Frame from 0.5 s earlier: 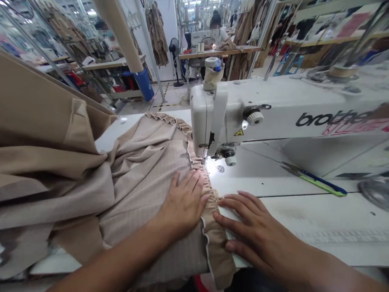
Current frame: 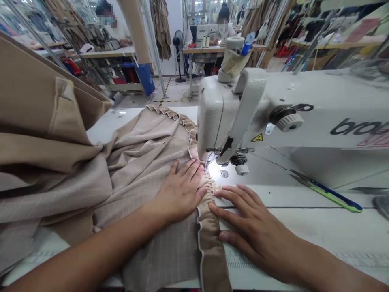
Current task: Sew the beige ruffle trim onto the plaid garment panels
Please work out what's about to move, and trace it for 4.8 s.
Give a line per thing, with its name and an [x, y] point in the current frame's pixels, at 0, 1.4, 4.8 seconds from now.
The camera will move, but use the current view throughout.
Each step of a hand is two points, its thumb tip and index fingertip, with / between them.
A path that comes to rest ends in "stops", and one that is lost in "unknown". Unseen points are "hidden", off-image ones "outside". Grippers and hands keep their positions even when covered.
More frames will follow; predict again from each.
beige plaid garment panel: [146, 174] [146, 166] [149, 192]
beige ruffle trim: [208, 219] [209, 214] [211, 243]
left hand: [206, 185]/[203, 168] [207, 187]/[209, 191] unknown
right hand: [222, 228]/[208, 208] [213, 191]/[210, 182] [214, 215]/[204, 183]

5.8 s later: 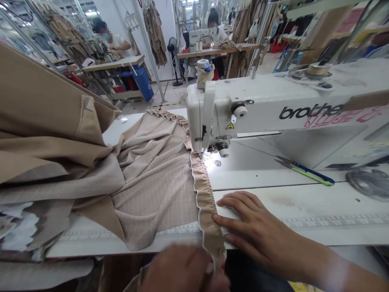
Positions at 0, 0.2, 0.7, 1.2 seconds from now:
beige plaid garment panel: [155, 178] [151, 169] [154, 160] [152, 158]
beige ruffle trim: [207, 207] [207, 206] [205, 195] [203, 194]
left hand: [217, 244]/[219, 240] [206, 182]/[208, 174] [203, 175]/[203, 164] [201, 170]/[201, 160]
right hand: [228, 234]/[212, 221] [226, 233]/[210, 219] [220, 215]/[207, 202] [215, 197]/[204, 188]

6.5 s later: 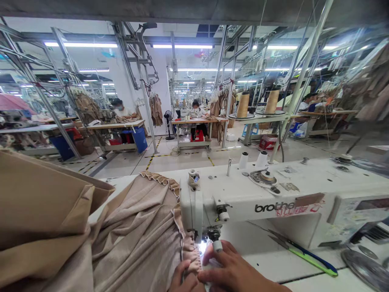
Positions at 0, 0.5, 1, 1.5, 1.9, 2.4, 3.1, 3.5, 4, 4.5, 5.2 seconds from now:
beige plaid garment panel: hidden hidden hidden [144, 249] [147, 248] [145, 239] [143, 239] [141, 239] [141, 241] [137, 244] outside
beige ruffle trim: [191, 255] [192, 257] [193, 261] [194, 266] [196, 264] outside outside outside outside outside outside
green and blue thread snips: [305, 255] [305, 255] [305, 255] [305, 255] [305, 255] [305, 255] [305, 255] [305, 255] [305, 255] [305, 255] [286, 261]
right hand: [209, 289]/[198, 282] [216, 281]/[199, 266] [218, 267]/[205, 260] [218, 263]/[220, 274] [219, 267]/[212, 269] outside/[200, 284] [211, 281]/[198, 264] [211, 267]/[203, 252] [217, 256]/[226, 266] [225, 256]/[218, 242] [291, 261]/[281, 260]

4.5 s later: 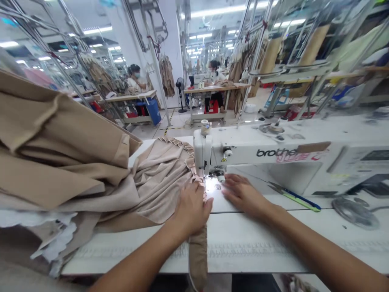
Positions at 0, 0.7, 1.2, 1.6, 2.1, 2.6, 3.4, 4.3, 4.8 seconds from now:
beige plaid garment panel: [161, 178] [148, 190] [144, 208] [148, 215] [154, 212] [155, 212] [159, 211] [142, 186] [111, 238]
beige ruffle trim: [198, 231] [143, 268] [160, 264] [176, 279] [186, 289] [190, 289] outside [157, 245] [148, 271]
green and blue thread snips: [297, 198] [275, 200] outside outside outside outside outside [198, 229] [176, 199]
left hand: [207, 199]/[205, 194] [132, 241]/[139, 251] [146, 291]/[155, 277] outside/[185, 269] outside/[196, 260] outside/[197, 258] outside/[204, 264] [154, 214]/[159, 212] outside/[140, 273]
right hand: [225, 191]/[221, 184] [279, 199]/[271, 199] outside outside outside outside outside [188, 224]/[182, 227] [167, 202]/[170, 200]

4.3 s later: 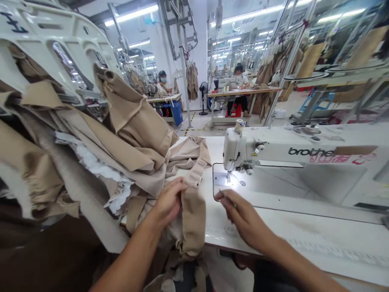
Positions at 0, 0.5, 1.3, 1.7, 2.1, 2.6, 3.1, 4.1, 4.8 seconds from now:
beige plaid garment panel: [182, 166] [162, 198] [180, 199] [180, 199] [176, 193] [171, 198] [176, 199] [179, 191] [182, 195]
beige ruffle trim: [193, 211] [184, 231] [224, 245] [224, 239] [224, 232] [222, 237] [226, 243] [203, 221] [211, 234]
green and blue thread snips: [230, 203] [205, 184] [255, 265] [244, 257] [245, 260] [246, 264] [247, 269] hidden [236, 263]
left hand: [192, 188]/[194, 188] [181, 245]/[179, 229] [229, 249]/[231, 228] [236, 258]/[232, 220] [232, 254]/[231, 219] [232, 259]/[230, 218] [233, 266]/[235, 223] [209, 221]/[208, 211] [220, 245]/[218, 215]
right hand: [220, 199]/[213, 202] [196, 186]/[198, 185] [241, 242]/[254, 278] [233, 245]/[246, 268] [232, 239]/[242, 262] [228, 241]/[240, 263] [229, 242]/[238, 265] unknown

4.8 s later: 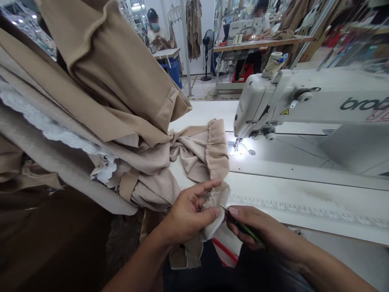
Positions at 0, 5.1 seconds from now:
beige plaid garment panel: [182, 162] [95, 116]
beige ruffle trim: [216, 201] [118, 233]
left hand: [227, 213]/[223, 183] [115, 176]/[107, 187]

